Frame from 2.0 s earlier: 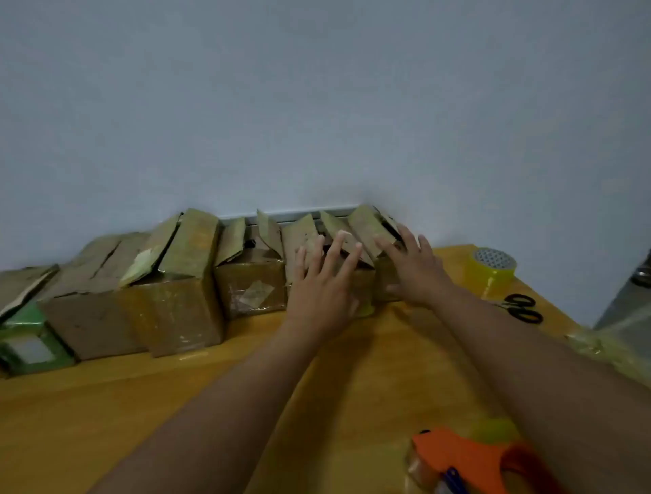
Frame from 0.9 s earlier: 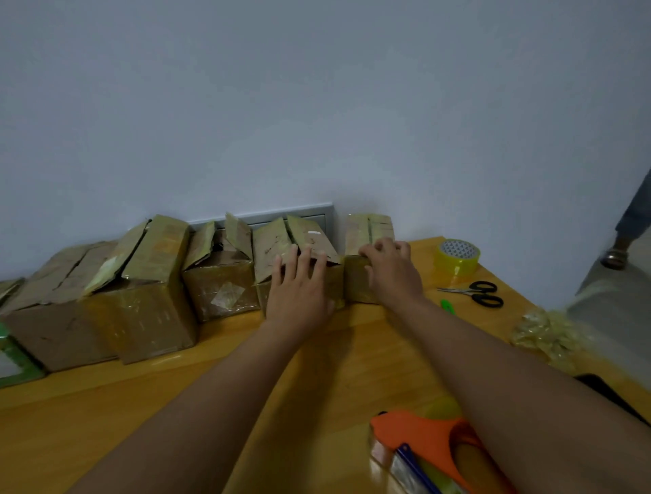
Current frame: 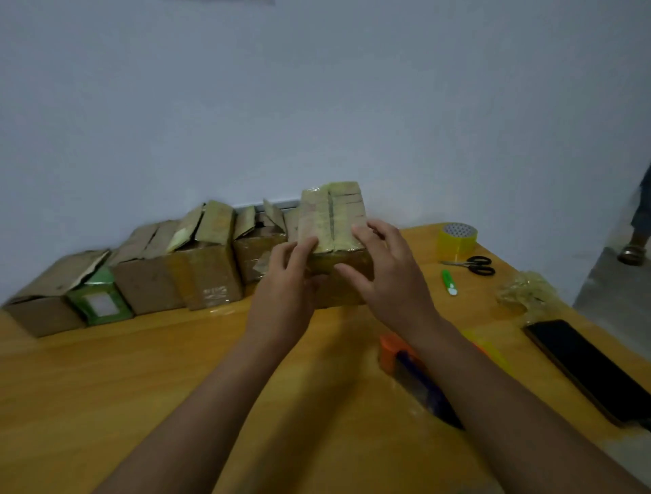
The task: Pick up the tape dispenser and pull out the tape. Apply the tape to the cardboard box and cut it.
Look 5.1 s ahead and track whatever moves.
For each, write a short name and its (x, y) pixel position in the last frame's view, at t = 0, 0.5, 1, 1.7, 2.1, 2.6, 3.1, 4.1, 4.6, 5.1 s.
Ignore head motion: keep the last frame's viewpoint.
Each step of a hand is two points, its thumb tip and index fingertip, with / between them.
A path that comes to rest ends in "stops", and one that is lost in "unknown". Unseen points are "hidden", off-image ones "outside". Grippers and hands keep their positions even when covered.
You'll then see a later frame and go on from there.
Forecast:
small cardboard box with torn white label: (334, 242) (196, 381) (225, 364) (236, 354) (243, 346) (228, 352) (217, 352) stops
orange and blue tape dispenser with tape roll: (439, 379) (439, 379) (444, 367) (409, 343) (333, 280) (260, 270) (266, 274) (265, 269) (256, 272) (293, 263)
left hand: (320, 277)/(314, 238) (194, 423)/(191, 372) (279, 387)/(270, 327) (295, 362)/(286, 309) (287, 345)/(271, 318) (238, 349)/(240, 318) (248, 244)/(245, 233) (140, 179)/(144, 177) (77, 202)/(87, 206) (119, 272)/(129, 275)
right hand: (340, 265)/(355, 229) (218, 411)/(234, 351) (399, 382)/(418, 345) (382, 367)/(402, 345) (321, 297)/(335, 282) (244, 238)/(247, 250) (252, 237)/(249, 252) (251, 238)/(262, 221) (232, 263)/(240, 214) (274, 261)/(251, 223)

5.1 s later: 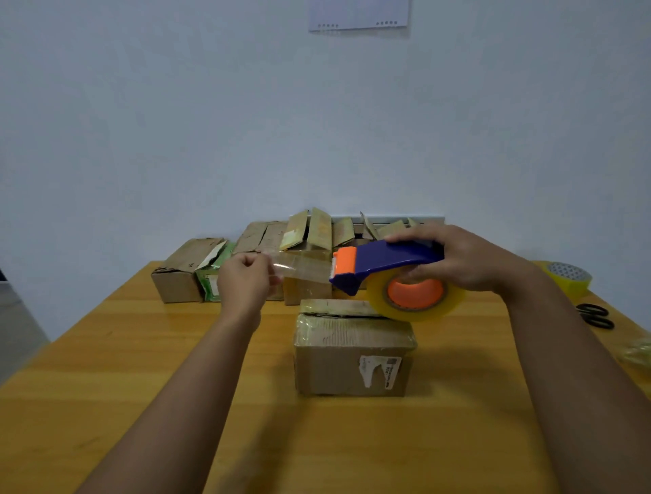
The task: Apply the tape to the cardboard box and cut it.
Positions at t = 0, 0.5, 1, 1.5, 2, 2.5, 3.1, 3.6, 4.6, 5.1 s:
small cardboard box with torn white label: (354, 348) (354, 348) (354, 348) (354, 348) (354, 348) (352, 346) (325, 341) stops
orange and blue tape dispenser with tape roll: (407, 279) (423, 282) (424, 291) (419, 290) (419, 290) (415, 291) (383, 284) (387, 285) (426, 296) (426, 322)
left hand: (262, 262)/(270, 266) (280, 271)/(289, 274) (280, 288)/(288, 294) (287, 304)/(293, 311) (294, 327)/(307, 329) (340, 334)/(311, 293) (318, 322)/(296, 268) (331, 321)/(306, 274) (327, 321)/(306, 278) (326, 326)/(311, 284)
right hand: (402, 275)/(384, 237) (415, 275)/(395, 243) (413, 283)/(392, 253) (399, 277)/(385, 253) (400, 277)/(385, 253) (394, 277)/(382, 252) (357, 267)/(345, 254) (381, 262)/(363, 242) (428, 274)/(413, 250) (435, 306)/(419, 277)

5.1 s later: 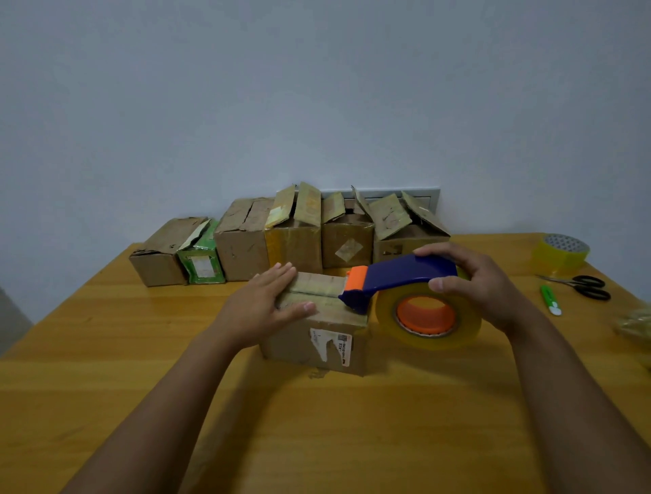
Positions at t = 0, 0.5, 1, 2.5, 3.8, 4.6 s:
small cardboard box with torn white label: (315, 323) (313, 320) (304, 317) (273, 315) (283, 315) (280, 313)
orange and blue tape dispenser with tape roll: (419, 300) (407, 312) (404, 315) (364, 323) (418, 369) (391, 363)
left hand: (313, 307)/(298, 262) (309, 304)/(303, 274) (356, 334)/(327, 272) (317, 329)/(316, 289) (316, 321)/(334, 295) (335, 317)/(330, 286)
right hand: (430, 283)/(413, 252) (423, 299)/(413, 264) (420, 305)/(414, 269) (378, 316)/(378, 274) (434, 367)/(421, 311) (379, 329)/(379, 302)

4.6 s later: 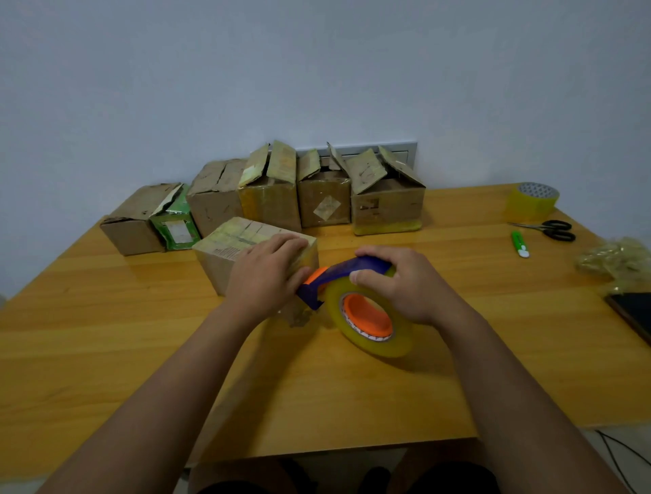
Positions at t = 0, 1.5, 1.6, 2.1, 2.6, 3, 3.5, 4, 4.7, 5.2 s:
small cardboard box with torn white label: (256, 267) (270, 259) (270, 259) (268, 259) (267, 258) (269, 258) (271, 257) (280, 260) stops
orange and blue tape dispenser with tape roll: (364, 304) (367, 284) (364, 283) (361, 285) (360, 284) (361, 284) (361, 286) (375, 285) (356, 256) (354, 263)
left hand: (311, 267)/(305, 238) (289, 279)/(283, 239) (284, 282)/(280, 239) (278, 279)/(277, 230) (271, 276)/(276, 240) (276, 268)/(278, 249) (277, 286)/(273, 253) (277, 271)/(279, 251) (274, 209)/(299, 227) (274, 217)/(288, 236)
right hand: (350, 272)/(351, 249) (370, 253)/(385, 230) (365, 255)/(381, 232) (358, 267)/(379, 237) (361, 272)/(383, 239) (361, 271)/(382, 239) (362, 276)/(384, 242) (396, 278)/(402, 241) (392, 242)/(374, 202) (391, 244)/(370, 206)

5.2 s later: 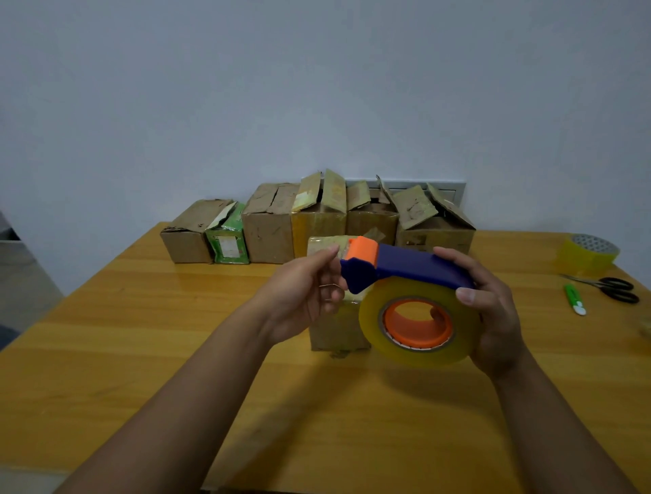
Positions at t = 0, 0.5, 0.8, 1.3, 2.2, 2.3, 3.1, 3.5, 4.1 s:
orange and blue tape dispenser with tape roll: (416, 306) (422, 306) (419, 308) (430, 305) (412, 302) (411, 300) (439, 310) (441, 310) (431, 321)
left hand: (339, 250)/(350, 270) (347, 266)/(363, 271) (345, 267)/(356, 285) (316, 254)/(315, 269) (290, 257)/(300, 269) (285, 258)/(291, 272) (301, 278)/(297, 286) (301, 279)/(299, 282) (300, 280)/(294, 290)
right hand: (461, 293)/(436, 250) (466, 294)/(444, 252) (465, 295)/(438, 254) (466, 297)/(443, 253) (440, 286)/(416, 254) (440, 285)/(418, 252) (466, 293)/(441, 255) (467, 292)/(439, 255) (458, 311)/(432, 275)

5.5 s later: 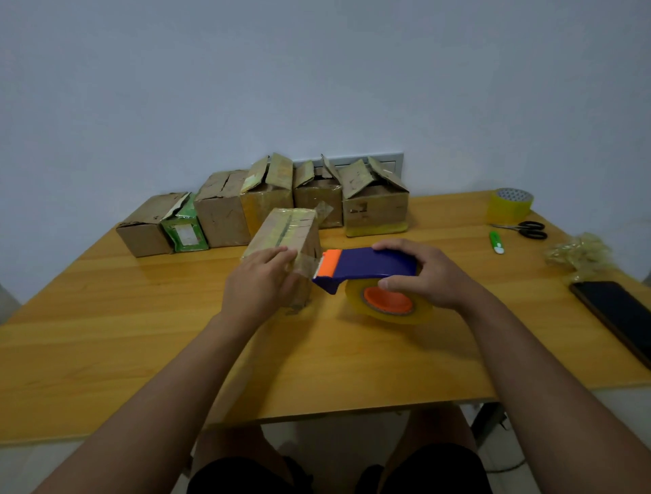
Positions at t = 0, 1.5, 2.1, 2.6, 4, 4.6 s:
small cardboard box with torn white label: (285, 255) (275, 256) (273, 255) (275, 253) (272, 253) (270, 252)
orange and blue tape dispenser with tape roll: (380, 282) (352, 264) stops
left hand: (297, 272)/(293, 249) (294, 271)/(291, 254) (286, 272)/(286, 260) (290, 254)/(290, 250) (279, 264)/(271, 248) (268, 260)/(270, 249)
right hand: (377, 284)/(370, 248) (347, 248)/(369, 227) (353, 248)/(369, 229) (354, 248)/(366, 228) stops

